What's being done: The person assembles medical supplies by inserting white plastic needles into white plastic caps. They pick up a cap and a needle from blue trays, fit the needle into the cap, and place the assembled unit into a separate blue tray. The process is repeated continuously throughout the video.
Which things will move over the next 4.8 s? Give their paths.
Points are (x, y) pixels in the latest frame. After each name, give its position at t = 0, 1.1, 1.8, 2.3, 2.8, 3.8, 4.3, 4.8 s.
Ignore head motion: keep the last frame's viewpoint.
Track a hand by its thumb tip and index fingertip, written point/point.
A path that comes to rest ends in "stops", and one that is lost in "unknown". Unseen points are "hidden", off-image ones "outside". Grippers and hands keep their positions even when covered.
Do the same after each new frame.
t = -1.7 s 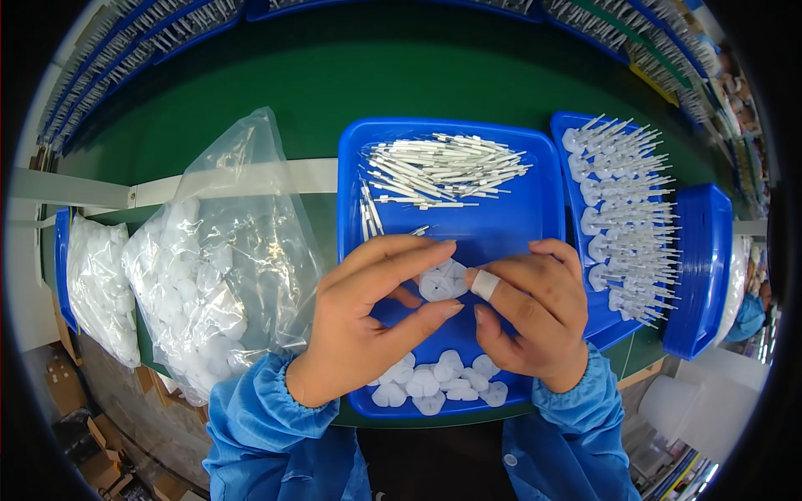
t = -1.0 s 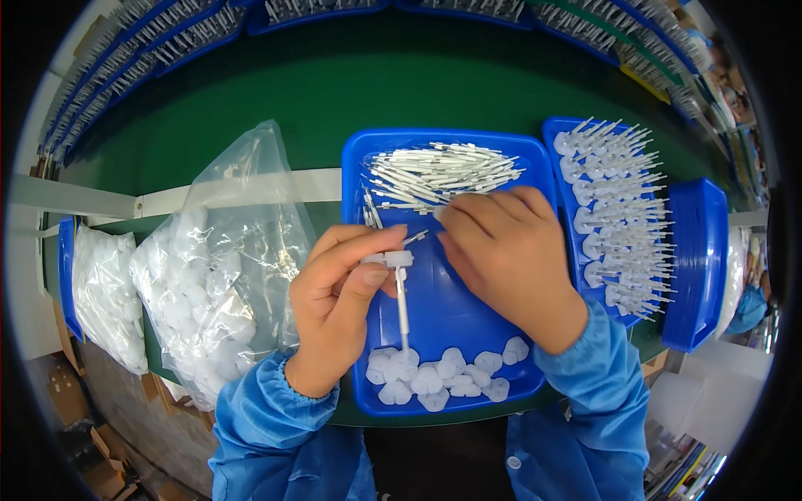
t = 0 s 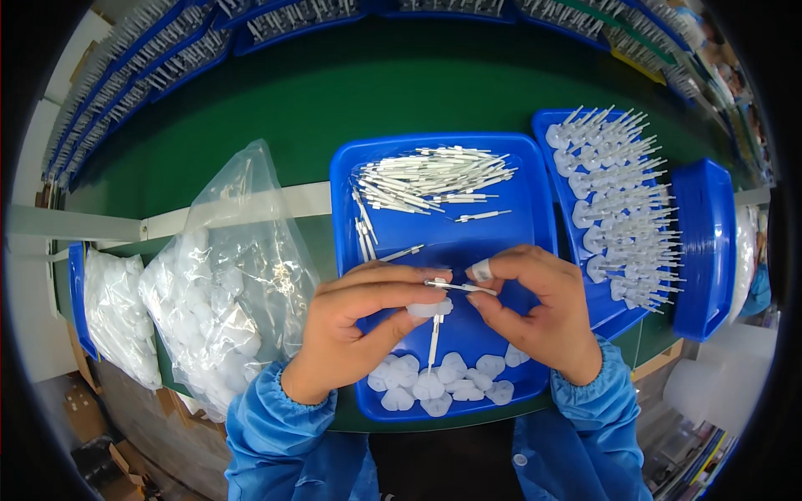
white plastic cap with needle: (430, 307) (423, 292) (429, 288) (432, 292) (442, 291) (439, 302) (445, 301) (427, 308)
white plastic needle: (460, 287) (474, 312) (457, 299) (450, 299) (451, 294) hidden hidden (407, 348)
white plastic needle: (481, 215) (481, 215) (481, 215) (481, 215) (481, 215) (481, 215) (481, 215) (474, 237)
left hand: (423, 316)/(435, 297) (420, 307)/(429, 272) (417, 303)/(432, 268) (416, 308)/(436, 270) (420, 311)/(440, 275) (446, 330)/(445, 269) (444, 333)/(451, 271) (415, 307)/(436, 280)
right hand: (473, 298)/(482, 280) (462, 319)/(473, 304) (461, 318)/(469, 302) (450, 315)/(460, 303) (447, 306)/(458, 298) (471, 318)/(463, 292) (484, 307)/(465, 288) (491, 241)/(487, 231)

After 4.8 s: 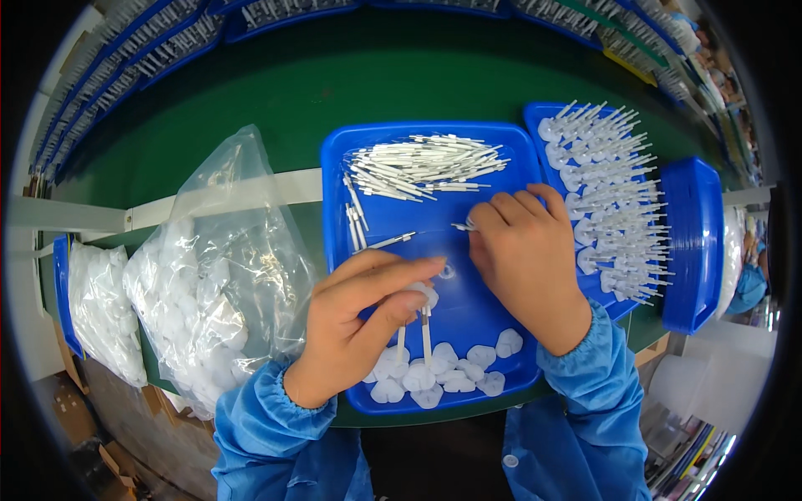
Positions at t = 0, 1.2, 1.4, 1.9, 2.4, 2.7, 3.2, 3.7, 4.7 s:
white plastic cap with needle: (421, 297) (429, 274) (426, 274) (431, 278) (435, 277) (428, 287) (432, 287) (444, 295) (460, 308)
white plastic needle: (401, 338) (438, 314) (436, 315) (446, 313) (452, 312) hidden hidden hidden hidden
white plastic needle: (466, 227) (464, 287) (452, 283) (446, 277) (451, 273) hidden hidden hidden hidden
left hand: (409, 295)/(430, 268) (405, 291)/(432, 254) (407, 298)/(429, 256) (410, 298)/(433, 261) (413, 307)/(438, 257) (435, 320)/(432, 258) (440, 320)/(441, 254) (449, 326)/(451, 255) (439, 307)/(458, 283)
right hand: (484, 230)/(480, 221) (457, 300)/(463, 284) (447, 300)/(459, 284) (448, 286)/(459, 278) (448, 287)/(458, 282) (465, 299)/(468, 268) (469, 308)/(453, 295) (482, 294)/(481, 268) (479, 312)/(477, 302)

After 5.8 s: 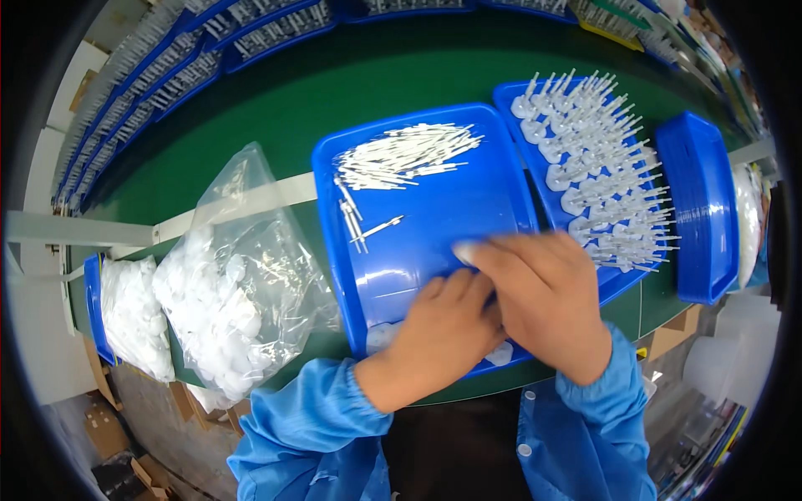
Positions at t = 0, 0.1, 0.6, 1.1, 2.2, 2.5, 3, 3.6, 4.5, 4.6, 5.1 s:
white plastic cap: hidden hidden hidden (452, 245) (414, 235) (417, 242) (420, 248) (426, 251) (435, 262) (435, 262) (393, 232)
white plastic needle: (380, 228) (380, 228) (522, 229) (502, 253) (437, 240) (436, 239) (462, 254) hidden hidden hidden (418, 275)
left hand: (497, 336)/(498, 299) (503, 335)/(506, 300) (510, 337)/(514, 303) (448, 260)/(454, 224) (407, 255)/(418, 216) (412, 260)/(421, 216) (411, 266)/(423, 224) (411, 266)/(409, 258) (416, 278)/(416, 277) (419, 277)/(420, 268) (400, 247)/(405, 207)
right hand: (495, 278)/(477, 255) (462, 253)/(429, 228) (515, 239)/(519, 217) (492, 263)/(512, 243) (432, 253)/(441, 248) (433, 251)/(439, 249) (432, 254)/(442, 246) (448, 270)/(442, 231) (484, 233)/(474, 214) (479, 217)/(472, 199) (467, 212)/(462, 197)

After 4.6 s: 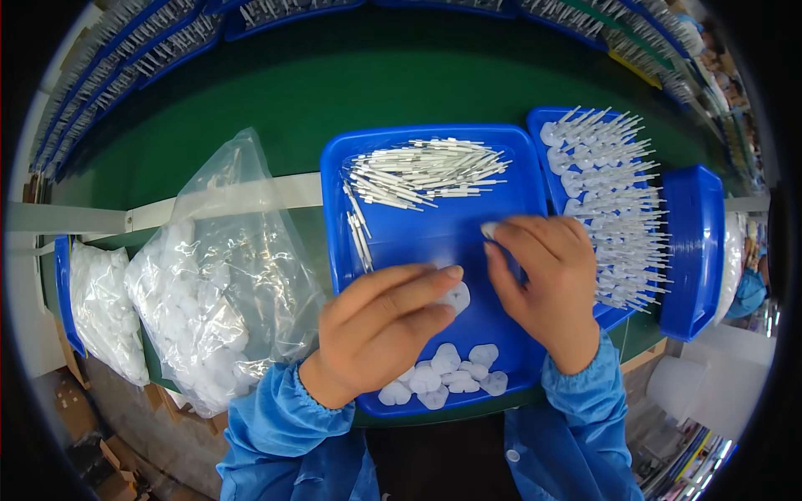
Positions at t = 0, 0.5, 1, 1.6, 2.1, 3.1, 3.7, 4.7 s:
white plastic cap: (454, 297) (413, 261) (421, 265) (429, 261) (438, 268) (436, 270) (436, 275) (439, 279)
white plastic needle: hidden (433, 309) (440, 317) (441, 294) (447, 306) (457, 310) (452, 300) hidden
white plastic needle: hidden (455, 221) (468, 284) (458, 279) (454, 275) (449, 275) (447, 272) hidden
left hand: (431, 309)/(438, 304) (414, 275)/(425, 233) (416, 283)/(424, 237) (412, 281)/(428, 246) (421, 284)/(438, 251) (421, 286)/(438, 251) (421, 290)/(437, 256) (434, 305)/(441, 236)
right hand: (496, 248)/(494, 231) (484, 240)/(483, 226) (465, 292)/(463, 275) (459, 294)/(458, 273) (450, 288)/(463, 274) (446, 287)/(443, 290) (443, 285)/(452, 282) (470, 297)/(457, 274)

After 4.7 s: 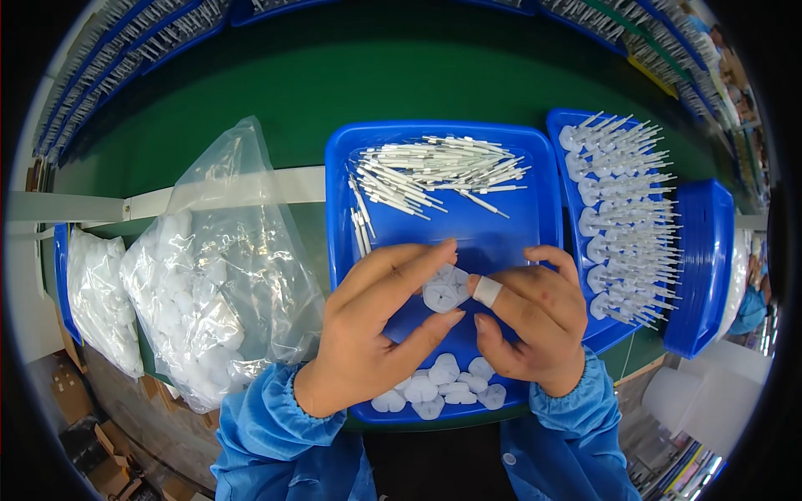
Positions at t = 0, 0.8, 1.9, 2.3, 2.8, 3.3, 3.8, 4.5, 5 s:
white plastic cap: (446, 288) (444, 276) (429, 268) (431, 268) (450, 283) (446, 284) (440, 286) (451, 295) (462, 301)
white plastic needle: hidden hidden (430, 318) (446, 312) (451, 322) (460, 322) hidden hidden hidden
white plastic needle: hidden hidden (446, 320) (456, 309) (460, 322) (469, 320) hidden hidden hidden
white plastic needle: hidden hidden (473, 295) (466, 286) (470, 287) (463, 279) hidden hidden hidden
left hand: (440, 315)/(452, 243) (437, 309)/(459, 256) (408, 296)/(432, 240) (409, 290)/(434, 243) (416, 299)/(455, 262) (419, 305)/(452, 262) (443, 318)/(449, 259) (445, 325)/(463, 254) (445, 319)/(477, 269)
right hand: (478, 308)/(467, 284) (514, 304)/(505, 284) (476, 306)/(481, 285) (472, 306)/(472, 279) (456, 305)/(466, 295) (458, 291)/(474, 282) (476, 301)/(482, 272) (487, 301)/(472, 277) (493, 314)/(499, 283)

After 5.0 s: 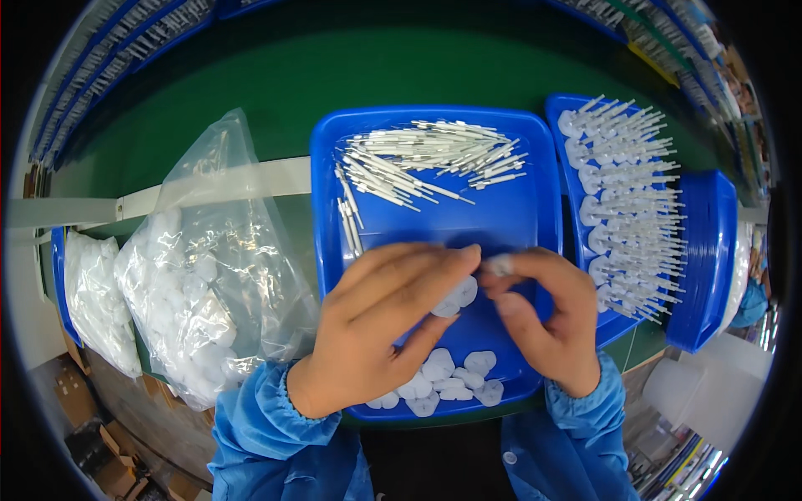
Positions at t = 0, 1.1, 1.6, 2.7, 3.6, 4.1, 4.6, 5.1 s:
white plastic cap: (456, 294) (531, 333) (606, 300) hidden hidden hidden hidden hidden
white plastic cap: hidden hidden hidden (403, 348) (405, 256) (419, 268) (421, 272) (422, 276)
white plastic needle: hidden hidden hidden (454, 227) (462, 280) (449, 278) (442, 270) (443, 274)
left hand: (439, 313)/(471, 262) (415, 325)/(432, 308) (407, 313)/(422, 300) (384, 354)/(407, 336) (403, 281)/(405, 219) (407, 291)/(421, 245) (405, 288)/(425, 249) (417, 304)/(422, 252)
right hand: (489, 308)/(495, 276) (539, 348)/(554, 339) (608, 319)/(618, 316) (460, 239)/(471, 229) (455, 292)/(463, 269) (446, 298)/(454, 278) (447, 282)/(458, 272) (449, 286)/(460, 275)

